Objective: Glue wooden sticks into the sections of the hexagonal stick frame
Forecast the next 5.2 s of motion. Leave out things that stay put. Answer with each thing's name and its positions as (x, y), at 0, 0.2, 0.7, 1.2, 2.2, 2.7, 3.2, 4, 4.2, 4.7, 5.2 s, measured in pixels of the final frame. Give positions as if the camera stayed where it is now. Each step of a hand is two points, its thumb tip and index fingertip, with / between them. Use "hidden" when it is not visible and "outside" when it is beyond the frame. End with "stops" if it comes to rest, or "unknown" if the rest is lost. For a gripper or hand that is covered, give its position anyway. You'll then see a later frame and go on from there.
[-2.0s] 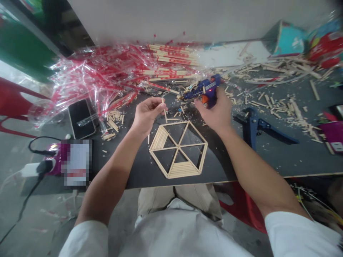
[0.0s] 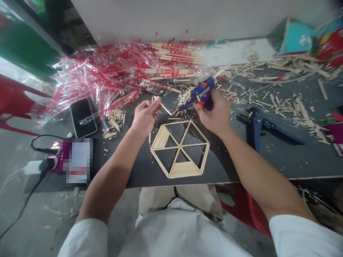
blue hot glue gun: (202, 93) (202, 93) (202, 93) (202, 93) (204, 92) (213, 88) (216, 90) stops
short wooden stick: (165, 108) (165, 109) (165, 108) (166, 109) (166, 109) (168, 109) (178, 118) (173, 123) stops
left hand: (162, 96)/(149, 107) (163, 97)/(149, 108) (163, 98)/(149, 108) (162, 98)/(150, 107) (163, 97)/(152, 108) (166, 98)/(151, 106) (181, 110)/(160, 111) (167, 101)/(161, 109) (170, 105)/(163, 112) stops
right hand: (194, 105)/(201, 101) (195, 106)/(201, 102) (196, 105)/(202, 102) (195, 104)/(201, 101) (197, 103)/(201, 99) (203, 99)/(213, 91) (192, 106)/(196, 104) (181, 118)/(178, 121) (178, 121)/(176, 126) (177, 124)/(175, 128) (176, 124)/(175, 128)

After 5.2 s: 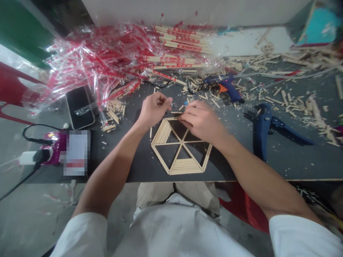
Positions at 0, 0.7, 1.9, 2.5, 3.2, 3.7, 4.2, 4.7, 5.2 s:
short wooden stick: (175, 119) (175, 118) (184, 117) (185, 116) (185, 116) (176, 118) (176, 118) (176, 118) (180, 117)
left hand: (171, 99)/(166, 106) (172, 101)/(168, 107) (182, 117)/(181, 116) (184, 118)/(179, 120) (184, 117)/(180, 119) (168, 112)/(167, 113) (171, 120)/(168, 118) (165, 114)/(165, 113) (165, 101)/(164, 109)
right hand: (179, 118)/(177, 122) (179, 117)/(177, 121) (196, 100)/(192, 104) (195, 102)/(191, 106) (191, 106)/(189, 109) (181, 119)/(179, 121) (181, 118)/(179, 121) (181, 118)/(179, 121) (188, 109)/(185, 112)

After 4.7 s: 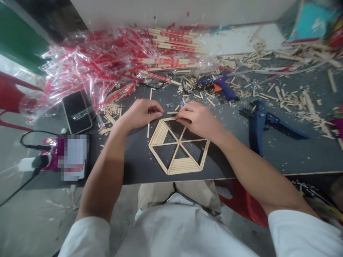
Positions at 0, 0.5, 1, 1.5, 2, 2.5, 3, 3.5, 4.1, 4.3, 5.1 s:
long wooden stick: (148, 128) (148, 128) (148, 128) (148, 128) (148, 128) (148, 128) (148, 128) (148, 128) (148, 128) (148, 128) (154, 98)
left hand: (162, 115)/(162, 114) (161, 103)/(160, 110) (162, 108)/(166, 109) (169, 112)/(170, 114) (165, 109)/(168, 109) (168, 111)/(170, 111) (168, 103)/(168, 108) (151, 91)/(155, 95) (152, 101)/(146, 106) (152, 107)/(146, 110) (152, 106)/(152, 103)
right hand: (177, 119)/(175, 122) (184, 109)/(180, 112) (189, 111)/(188, 112) (188, 113)/(189, 116) (191, 105)/(196, 109) (190, 103)/(191, 105) (195, 127)/(203, 124) (196, 122)/(199, 123) (183, 118)/(188, 121) (189, 119)/(196, 119) (184, 122)/(184, 124)

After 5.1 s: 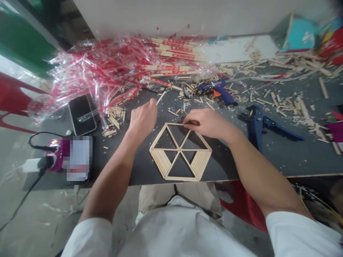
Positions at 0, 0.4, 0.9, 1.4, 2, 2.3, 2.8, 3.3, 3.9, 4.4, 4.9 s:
long wooden stick: (158, 102) (181, 104) (192, 104) (241, 84) (188, 117) (186, 122) (189, 123) (190, 122) (185, 123) (186, 121) (190, 121)
left hand: (155, 109)/(154, 107) (174, 108)/(172, 107) (175, 115)/(173, 116) (174, 121)/(172, 123) (167, 115)/(166, 118) (164, 117)/(164, 118) (166, 115)/(166, 117) (165, 114)/(166, 117) (170, 119)/(170, 120) (173, 124)/(171, 125) (173, 123)/(171, 124)
right hand: (185, 125)/(185, 127) (183, 114)/(179, 108) (194, 100)/(192, 104) (232, 82)/(218, 73) (185, 118)/(185, 119) (181, 123)/(182, 125) (178, 123)/(179, 125) (177, 123)/(179, 126) (176, 123)/(182, 125) (184, 118)/(185, 121) (192, 120)/(192, 122)

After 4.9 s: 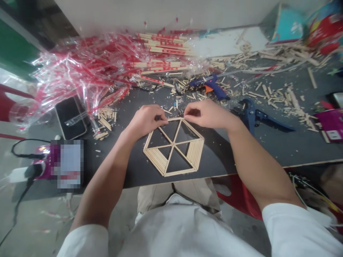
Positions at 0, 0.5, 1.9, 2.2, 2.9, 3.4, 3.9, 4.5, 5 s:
left hand: (166, 121)/(164, 123) (166, 121)/(164, 121) (163, 119)/(162, 120) (164, 120)/(163, 120) (157, 105)/(154, 107) (170, 116)/(168, 115) (168, 117)/(170, 120) (170, 118)/(172, 121) (171, 118)/(172, 120)
right hand: (185, 118)/(185, 119) (185, 118)/(185, 119) (181, 116)/(180, 117) (180, 116)/(180, 118) (180, 116)/(180, 118) (180, 117)/(180, 118) stops

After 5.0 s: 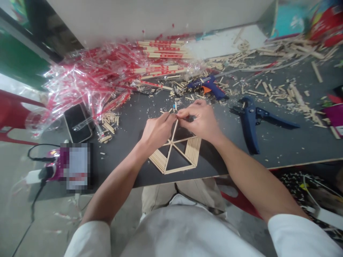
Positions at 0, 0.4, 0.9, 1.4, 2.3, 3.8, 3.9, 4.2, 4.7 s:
long wooden stick: (177, 116) (177, 116) (178, 114) (181, 109) (183, 108) (188, 109) (188, 109) (188, 109) (184, 105)
blue cutting pliers: (253, 114) (253, 114) (253, 114) (253, 114) (222, 131) (189, 126) (190, 126) (189, 126) (185, 122)
left hand: (170, 120)/(172, 122) (170, 121)/(172, 124) (171, 118)/(174, 117) (167, 115)/(171, 115) (173, 116)/(175, 120) (174, 120)/(176, 124) (173, 120)/(176, 124) (174, 120)/(176, 123) (171, 118)/(172, 123)
right hand: (177, 118)/(176, 121) (178, 118)/(177, 120) (182, 115)/(177, 116) (245, 129)/(273, 115) (222, 145)/(226, 147) (188, 140)/(190, 141) (188, 140)/(189, 141) (188, 141)/(190, 142) (187, 132)/(200, 138)

